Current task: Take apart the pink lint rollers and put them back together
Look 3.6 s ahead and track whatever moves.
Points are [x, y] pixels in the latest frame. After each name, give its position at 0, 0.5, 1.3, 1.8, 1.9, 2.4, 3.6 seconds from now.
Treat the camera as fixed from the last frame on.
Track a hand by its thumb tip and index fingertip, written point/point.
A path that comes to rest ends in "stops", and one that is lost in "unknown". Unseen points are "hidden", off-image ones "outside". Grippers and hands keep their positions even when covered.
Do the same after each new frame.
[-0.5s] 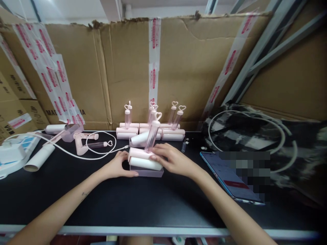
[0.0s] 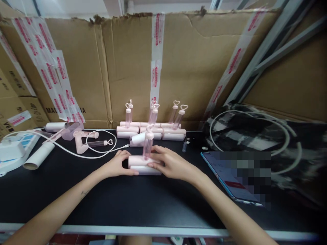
pink lint roller with white roll: [145, 161] [171, 145] [175, 140] [179, 136] stops
clear purple roller cover: [146, 171] [169, 152] [172, 146] [181, 145] stops
white lint paper roll: [138, 138] [138, 138] [138, 138] [143, 138] [146, 137] [149, 154] [135, 179]
clear purple roller cover: [136, 144] [136, 144] [136, 144] [136, 144] [147, 144] [146, 161] [144, 157]
pink roller handle without roll: [85, 144] [85, 144] [79, 144] stops
white charging cable: [89, 158] [89, 158] [75, 160] stops
left hand: [136, 174]/[136, 161] [121, 151]/[125, 147] [105, 144]/[107, 141] [126, 150]/[126, 140] [128, 152]/[128, 139] [136, 167]/[136, 151] [135, 166]/[135, 154]
right hand: [149, 165]/[145, 159] [173, 145]/[172, 144] [170, 137]/[174, 123] [149, 141]/[147, 130] [152, 140]/[150, 130] [154, 157]/[147, 141] [144, 179]/[142, 174]

